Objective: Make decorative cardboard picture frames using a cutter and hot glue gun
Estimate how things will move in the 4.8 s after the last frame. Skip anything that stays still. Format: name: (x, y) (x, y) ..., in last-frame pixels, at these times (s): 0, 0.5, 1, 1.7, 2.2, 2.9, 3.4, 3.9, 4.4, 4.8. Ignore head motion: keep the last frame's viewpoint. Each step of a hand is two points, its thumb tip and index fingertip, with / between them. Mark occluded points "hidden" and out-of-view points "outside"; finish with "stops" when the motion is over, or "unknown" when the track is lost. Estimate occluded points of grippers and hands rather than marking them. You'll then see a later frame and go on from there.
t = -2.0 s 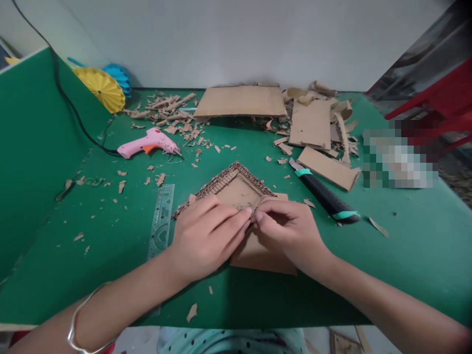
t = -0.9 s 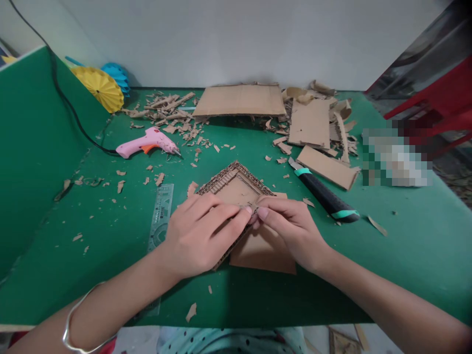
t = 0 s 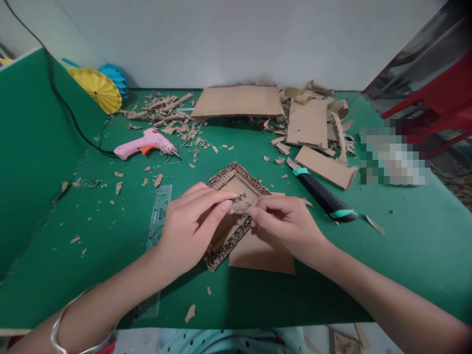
corrugated cardboard strip: (240, 205) (247, 208) (246, 210) (239, 189) (239, 184) (244, 197) (246, 203) (246, 206) (233, 200) (246, 207)
left hand: (228, 201)/(239, 199) (236, 218)/(247, 211) (239, 215)/(242, 216) (225, 197)/(225, 188) (221, 193)/(218, 184) (236, 206)/(232, 217) (241, 212)/(235, 229) (240, 217)/(233, 228) (223, 204)/(222, 217) (236, 219)/(243, 207)
right hand: (249, 210)/(255, 230) (247, 213)/(245, 221) (250, 215)/(252, 220) (273, 182)/(276, 180) (278, 180)/(274, 177) (243, 221)/(245, 185) (242, 214)/(247, 224) (245, 220)/(249, 225) (250, 209)/(255, 219) (249, 213)/(245, 215)

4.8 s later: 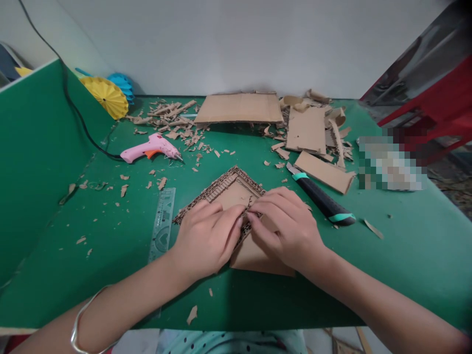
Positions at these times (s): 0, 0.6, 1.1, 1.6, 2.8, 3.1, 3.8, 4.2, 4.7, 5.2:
rectangular cardboard picture frame: (226, 209) (226, 209) (226, 209) (227, 218) (235, 228) stops
corrugated cardboard strip: (248, 209) (246, 210) (252, 204) (243, 176) (252, 194) (243, 192) (224, 182) (226, 183) (227, 183) (233, 185)
left hand: (239, 221)/(245, 210) (241, 226)/(243, 220) (242, 218)/(238, 227) (212, 202)/(209, 184) (239, 201)/(241, 193) (236, 193)/(239, 185) (215, 186)/(218, 180) (216, 197)/(220, 188) stops
right hand: (251, 215)/(247, 217) (251, 218)/(250, 225) (255, 216)/(249, 193) (268, 189)/(269, 192) (280, 197)/(274, 193) (247, 198)/(239, 183) (237, 185)/(230, 185) (238, 185)/(234, 187) (244, 186)/(236, 185) (252, 185)/(250, 189)

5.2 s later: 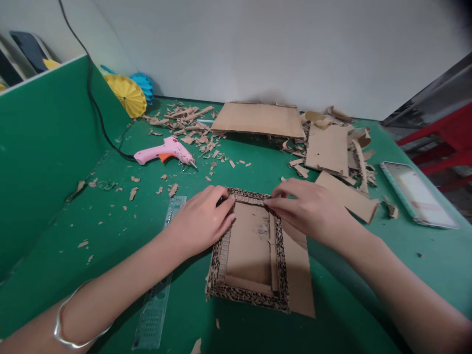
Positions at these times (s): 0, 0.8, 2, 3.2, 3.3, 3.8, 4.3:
corrugated cardboard strip: (250, 201) (257, 200) (255, 200) (273, 199) (272, 199) (273, 200) (298, 185)
left hand: (233, 214)/(233, 203) (231, 215)/(231, 205) (232, 213)/(231, 203) (273, 200)/(266, 201) (272, 198)/(267, 199) (274, 200)/(263, 205) (275, 210)/(272, 191)
right hand: (272, 203)/(267, 206) (287, 206)/(284, 194) (288, 202)/(274, 202) (276, 200)/(273, 205) (278, 200)/(272, 201) (277, 200)/(272, 207) (295, 184)/(285, 166)

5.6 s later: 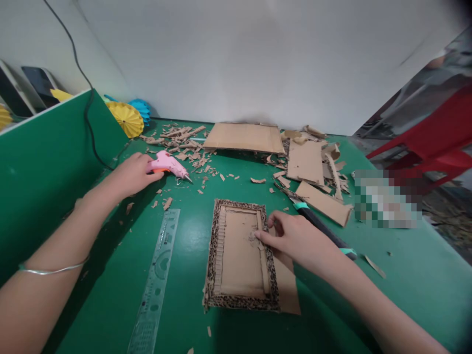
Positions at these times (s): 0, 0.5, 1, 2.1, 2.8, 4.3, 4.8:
rectangular cardboard picture frame: (240, 253) (241, 247) (216, 236) (224, 229) (231, 226) (239, 223) (240, 222)
pink hot glue gun: (166, 163) (195, 145) (208, 153) (208, 148) (199, 144) (192, 142) (193, 143)
left hand: (167, 171)/(154, 171) (193, 163)/(186, 144) (200, 169)/(199, 154) (195, 164)/(196, 146) (193, 163)/(184, 140) (182, 157)/(180, 140) (182, 157)/(181, 141)
right hand: (257, 232)/(273, 235) (254, 220)/(260, 203) (238, 213)/(242, 193) (252, 206)/(252, 189) (256, 201)/(259, 187) (264, 198)/(266, 185) (266, 194)/(267, 184)

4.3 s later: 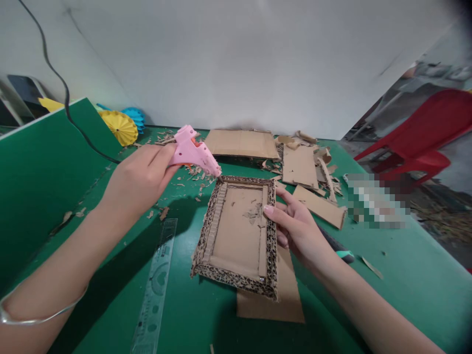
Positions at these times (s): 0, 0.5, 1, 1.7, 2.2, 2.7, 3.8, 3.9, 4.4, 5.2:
rectangular cardboard picture frame: (240, 232) (241, 230) (267, 200) (245, 260) (245, 260) (245, 260) (234, 262) (232, 265) (235, 271) (235, 276)
corrugated cardboard strip: (280, 194) (280, 194) (280, 194) (280, 194) (279, 190) (273, 198) (257, 194) (252, 203) (236, 220) (234, 218)
pink hot glue gun: (190, 151) (192, 152) (187, 153) (164, 172) (158, 175) (155, 178) stops
left hand: (180, 166)/(177, 149) (180, 166)/(179, 150) (179, 168)/(173, 149) (162, 180)/(150, 182) (158, 181)/(148, 175) (189, 203)/(188, 201) (222, 226)/(210, 225) (224, 225)/(215, 214) (229, 229)/(220, 213) (234, 223)/(220, 198)
right hand: (265, 205)/(264, 192) (266, 202)/(266, 190) (295, 185)/(300, 181) (277, 218)/(284, 230) (285, 189)/(284, 194) (286, 191)/(284, 196) (263, 203)/(256, 195) (258, 209)/(255, 205) (245, 220)/(245, 221) (241, 216)/(240, 218)

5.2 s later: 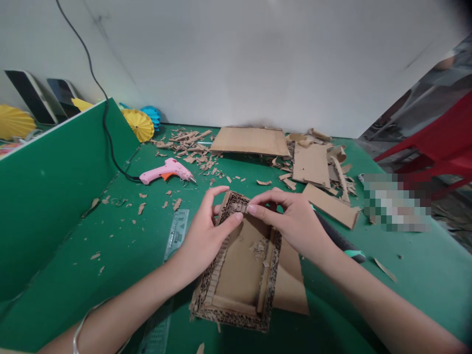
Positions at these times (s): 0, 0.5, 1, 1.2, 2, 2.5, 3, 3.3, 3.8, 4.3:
rectangular cardboard picture frame: (241, 261) (239, 263) (237, 262) (238, 259) (244, 258) (245, 260) (246, 264) (247, 264) (243, 259) (240, 274)
corrugated cardboard strip: (242, 208) (240, 213) (238, 214) (240, 213) (243, 212) (247, 214) (248, 216) (248, 217) (246, 214) (241, 223)
left hand: (242, 213)/(229, 190) (238, 212)/(227, 194) (231, 208)/(221, 194) (230, 208)/(222, 192) (224, 207)/(221, 195) (233, 213)/(220, 197) (233, 214)/(219, 200) (233, 215)/(220, 201) (228, 212)/(217, 200) (243, 226)/(232, 207)
right hand: (249, 207)/(247, 208) (246, 213)/(245, 216) (253, 219)/(244, 217) (257, 223)/(249, 218) (265, 217)/(263, 216) (267, 218)/(262, 216) (266, 220)/(266, 222) (267, 221)/(266, 225) (270, 209)/(264, 200) (263, 221)/(255, 212)

